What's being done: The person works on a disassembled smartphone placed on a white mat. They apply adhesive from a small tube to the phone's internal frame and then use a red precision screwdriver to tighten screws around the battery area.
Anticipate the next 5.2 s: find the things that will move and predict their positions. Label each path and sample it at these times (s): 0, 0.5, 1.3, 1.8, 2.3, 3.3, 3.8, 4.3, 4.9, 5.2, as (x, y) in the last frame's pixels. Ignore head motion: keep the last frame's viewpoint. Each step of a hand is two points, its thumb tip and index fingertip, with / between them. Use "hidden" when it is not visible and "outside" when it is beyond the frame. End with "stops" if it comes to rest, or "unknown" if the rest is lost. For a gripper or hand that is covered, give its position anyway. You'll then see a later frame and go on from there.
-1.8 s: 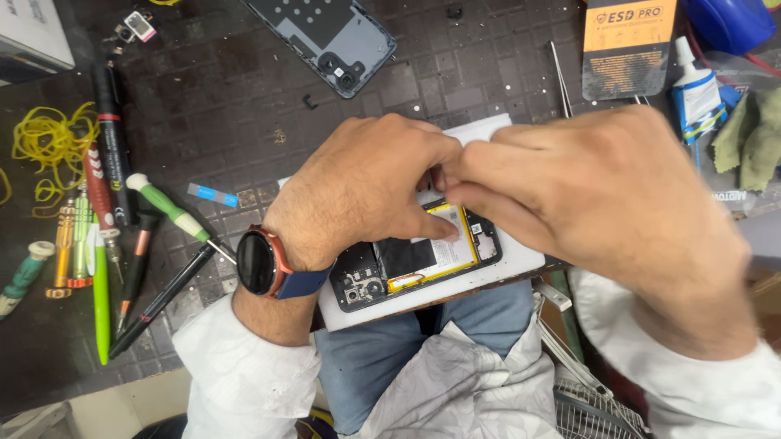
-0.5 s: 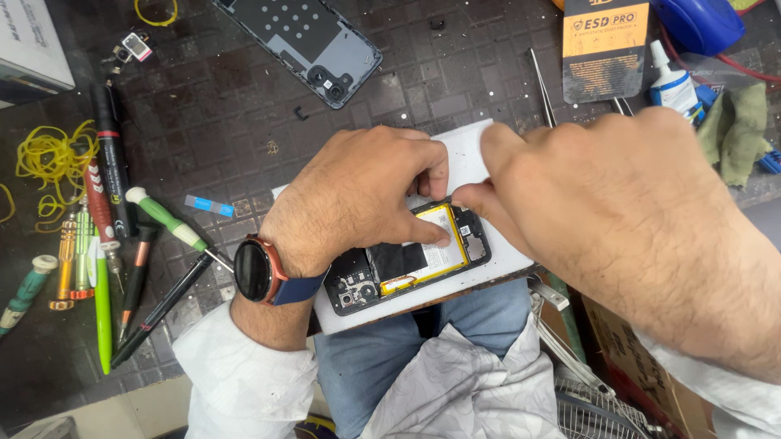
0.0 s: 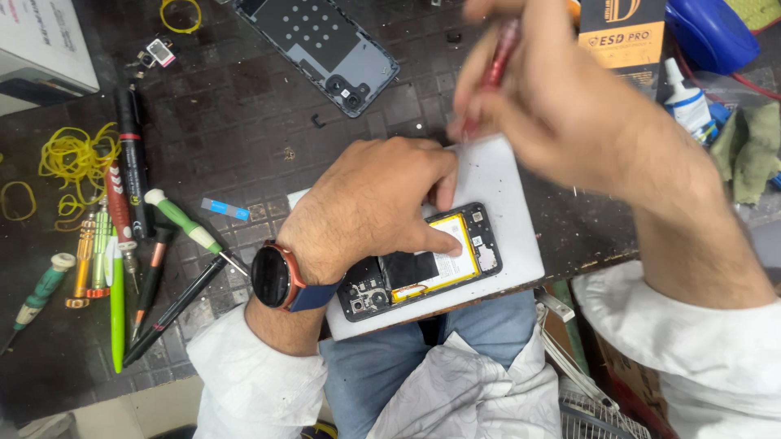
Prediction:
red precision screwdriver: (493, 71) (442, 23) (526, 72) (577, 206) (578, 229) (577, 232) (576, 233) (583, 256) (523, 273) (519, 277)
right hand: (479, 90)/(487, 36) (418, 34)/outside (510, 90)/(565, 27) (551, 221)/(612, 158) (546, 241)/(614, 184) (549, 241)/(617, 193) (548, 241)/(614, 194) (536, 262)/(612, 226) (552, 307)/(540, 273) (541, 313)/(534, 288)

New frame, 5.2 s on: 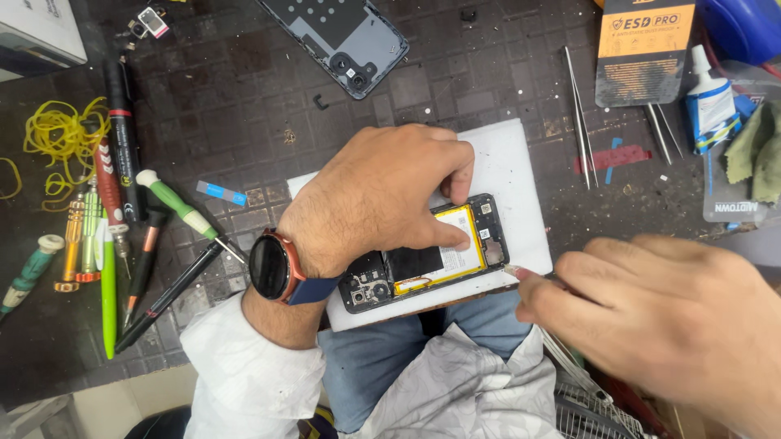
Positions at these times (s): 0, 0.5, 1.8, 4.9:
red precision screwdriver: (527, 277) (547, 278) (550, 276) hidden
right hand: (548, 315)/(542, 289) (548, 305)/(592, 281) (551, 299)/(614, 290) unknown

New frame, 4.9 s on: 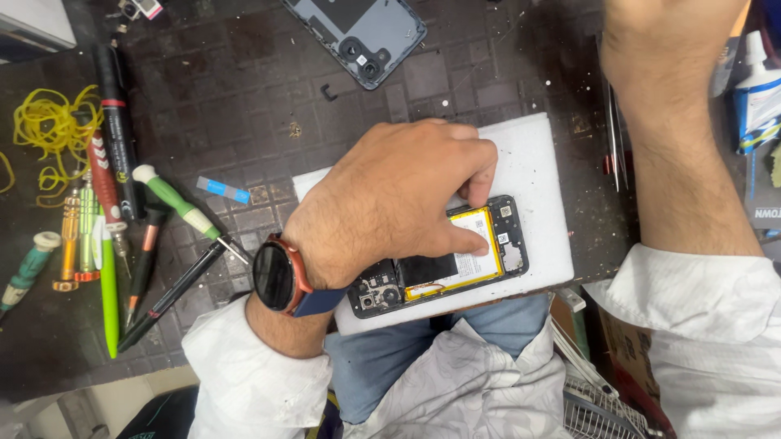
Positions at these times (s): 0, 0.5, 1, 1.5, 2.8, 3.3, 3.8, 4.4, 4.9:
red precision screwdriver: hidden (654, 183) (602, 266) (603, 278) (606, 282) (527, 308) (525, 300) (552, 295) (543, 289)
left hand: (479, 250)/(466, 199) (490, 272)/(473, 203) (497, 273)/(494, 205) (496, 275)/(494, 205) (501, 278)/(501, 203) stops

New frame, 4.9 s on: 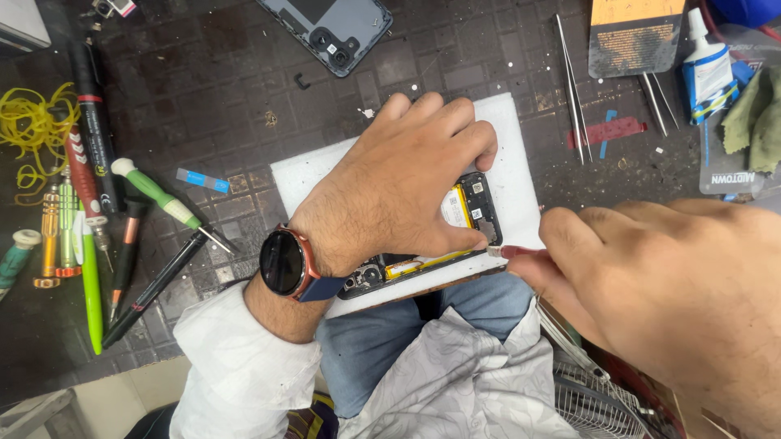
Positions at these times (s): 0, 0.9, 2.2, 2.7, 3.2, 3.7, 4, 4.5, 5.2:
red precision screwdriver: (522, 254) (526, 259) outside outside outside outside outside outside (481, 202)
left hand: (477, 249)/(474, 170) (477, 248)/(474, 168) (473, 245)/(465, 173) (477, 249)/(466, 176) (482, 246)/(471, 174) (483, 244)/(469, 171) (453, 259)/(436, 144) (391, 319)/(336, 229) (409, 314)/(373, 223)
right hand: (526, 270)/(577, 250) (526, 279)/(583, 262) outside outside outside outside outside outside (457, 213)/(520, 163)

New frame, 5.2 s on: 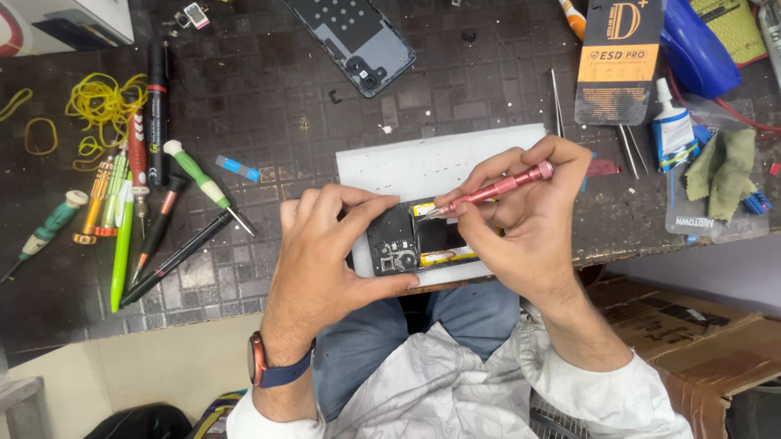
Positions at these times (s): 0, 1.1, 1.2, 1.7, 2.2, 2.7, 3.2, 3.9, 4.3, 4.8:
red precision screwdriver: (487, 193) (471, 189) (472, 189) (473, 191) (479, 190) (477, 190) (479, 190) hidden hidden (410, 204)
left hand: (414, 290)/(393, 204) (417, 289)/(400, 202) (417, 289)/(399, 202) (418, 289)/(399, 203) (421, 289)/(404, 207) (419, 290)/(402, 209) (419, 290)/(402, 210) (418, 285)/(396, 203) (417, 286)/(384, 190) (417, 286)/(384, 191)
right hand: (464, 203)/(521, 160) (452, 195)/(499, 170) (452, 195)/(501, 170) (451, 196)/(500, 172) (459, 194)/(509, 170) (457, 194)/(506, 170) (458, 193)/(508, 171) (436, 233)/(417, 201) (397, 208)/(412, 184) (428, 201)/(465, 173)

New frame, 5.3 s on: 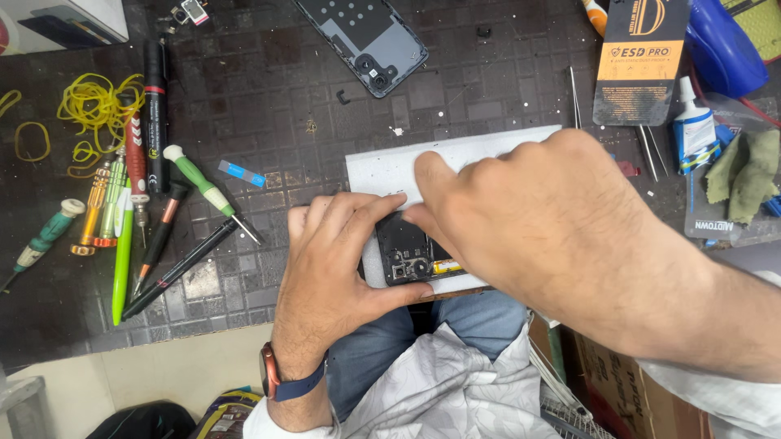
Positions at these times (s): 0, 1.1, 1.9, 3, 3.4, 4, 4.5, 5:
red precision screwdriver: hidden (435, 189) (439, 231) (437, 223) (438, 221) (442, 217) (498, 68) (499, 67)
left hand: (430, 300)/(399, 203) (432, 301)/(399, 203) (433, 301)/(403, 207) (437, 296)/(403, 210) (437, 297)/(406, 209) (437, 296)/(405, 207) (438, 295)/(402, 199) (318, 46)/(310, 36)
right hand: (433, 227)/(479, 197) (414, 227)/(415, 170) (430, 249)/(427, 212) (440, 243)/(437, 214) (440, 243)/(451, 214) (436, 240)/(452, 226) (489, 81)/(545, 13) (490, 68)/(544, 9)

